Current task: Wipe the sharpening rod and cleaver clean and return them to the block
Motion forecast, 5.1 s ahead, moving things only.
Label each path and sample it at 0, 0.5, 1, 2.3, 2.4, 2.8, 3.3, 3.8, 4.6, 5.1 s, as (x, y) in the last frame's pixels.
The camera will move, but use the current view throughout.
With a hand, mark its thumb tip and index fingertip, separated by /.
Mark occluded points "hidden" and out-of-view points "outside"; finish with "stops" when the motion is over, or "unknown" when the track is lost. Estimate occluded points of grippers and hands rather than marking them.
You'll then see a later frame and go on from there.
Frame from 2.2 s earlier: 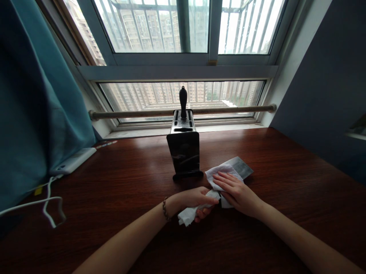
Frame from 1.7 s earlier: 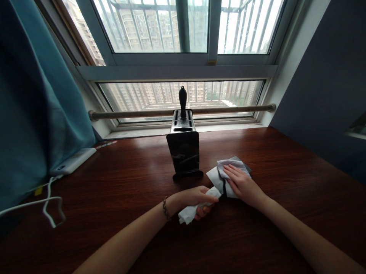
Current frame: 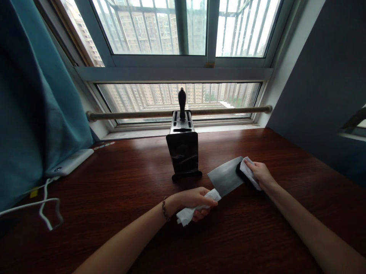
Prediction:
white and black cleaning cloth: (248, 173) (247, 173) (248, 170) (247, 171) (249, 171) (251, 171) (243, 168) (253, 166) (251, 158) (250, 159)
left hand: (217, 207)/(212, 207) (216, 207)/(212, 207) (216, 207)/(213, 207) (216, 206)/(212, 205) (216, 206)/(212, 206) (217, 207)/(213, 207) (216, 199)/(209, 201) (216, 202)/(212, 201) (210, 186)/(215, 201) (215, 199)/(210, 203)
right hand: (243, 161)/(244, 166) (242, 162)/(243, 164) (250, 159)/(249, 162) (240, 164)/(242, 163) (243, 161)/(243, 163) (252, 159)/(251, 164) (241, 165)/(242, 161) (253, 160)/(252, 161) (252, 157)/(250, 152) (253, 155)/(249, 149)

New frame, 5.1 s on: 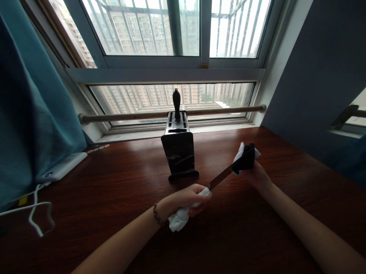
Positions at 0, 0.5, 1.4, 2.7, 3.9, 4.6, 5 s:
steel cleaver with tissue-wrapped handle: (217, 181) (229, 186) (220, 195) (221, 194) (224, 192) (221, 198) (224, 193)
white and black cleaning cloth: (245, 158) (264, 150) (225, 179) (231, 179) (238, 167) (223, 183) (239, 175)
right hand: (247, 154)/(244, 148) (267, 145)/(261, 141) (224, 189)/(215, 180) (229, 182)/(223, 184) (240, 167)/(239, 169) (222, 182)/(227, 184) (238, 168)/(241, 170)

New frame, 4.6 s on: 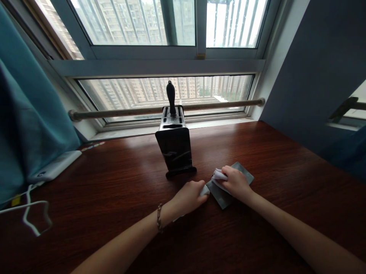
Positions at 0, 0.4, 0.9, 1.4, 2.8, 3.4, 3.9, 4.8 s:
steel cleaver with tissue-wrapped handle: (219, 193) (222, 188) (221, 192) (221, 191) (221, 192) (224, 190) (218, 194) (227, 180)
white and black cleaning cloth: (221, 178) (237, 170) (228, 179) (235, 177) (239, 180) (220, 191) (225, 186) (227, 210)
right hand: (220, 178)/(225, 180) (236, 163)/(239, 165) (223, 175)/(229, 176) (230, 168)/(235, 170) (231, 175)/(234, 175) (215, 186)/(220, 186) (222, 178)/(226, 176) (217, 204)/(219, 197)

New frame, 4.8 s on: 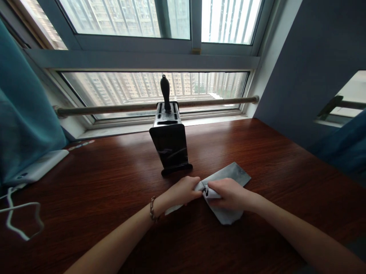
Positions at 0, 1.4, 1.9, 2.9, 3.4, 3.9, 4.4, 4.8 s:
steel cleaver with tissue-wrapped handle: (222, 177) (220, 186) (211, 188) (221, 187) (221, 186) (219, 187) (224, 175) (216, 189)
white and black cleaning cloth: (222, 205) (254, 175) (225, 191) (246, 170) (249, 169) (240, 178) (217, 191) (241, 193)
right hand: (213, 200)/(214, 193) (244, 172)/(244, 167) (215, 181)/(221, 177) (236, 161)/(242, 160) (240, 161)/(246, 160) (228, 172)/(233, 171) (208, 185)/(215, 183) (229, 192)/(229, 185)

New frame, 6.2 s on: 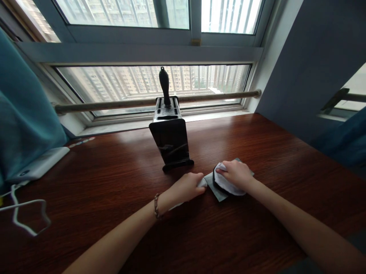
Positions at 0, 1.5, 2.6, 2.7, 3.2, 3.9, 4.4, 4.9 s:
steel cleaver with tissue-wrapped handle: (217, 186) (220, 179) (222, 178) (223, 178) (220, 180) (219, 182) (218, 184) (220, 182)
white and black cleaning cloth: (227, 182) (250, 168) (249, 150) (247, 156) (234, 163) (226, 168) (220, 172) (228, 162)
right hand: (218, 169)/(226, 170) (242, 165)/(241, 168) (247, 151)/(248, 154) (240, 152)/(241, 154) (232, 164)/(233, 163) (222, 169)/(222, 168) (217, 175)/(219, 176) (226, 163)/(229, 166)

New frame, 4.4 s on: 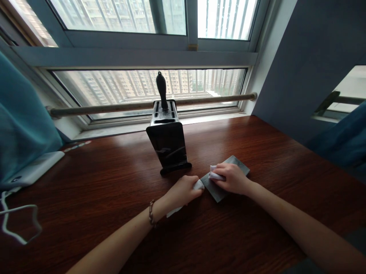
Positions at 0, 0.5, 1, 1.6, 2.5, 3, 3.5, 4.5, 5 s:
white and black cleaning cloth: (217, 174) (226, 164) (220, 173) (220, 170) (241, 161) (252, 175) (248, 170) (265, 152) (231, 176)
right hand: (215, 177)/(217, 178) (224, 166)/(226, 168) (217, 174)/(220, 176) (219, 170)/(220, 170) (234, 147)/(231, 152) (232, 152)/(228, 155) (241, 144)/(243, 150) (245, 152)/(240, 150) (218, 171)/(223, 173)

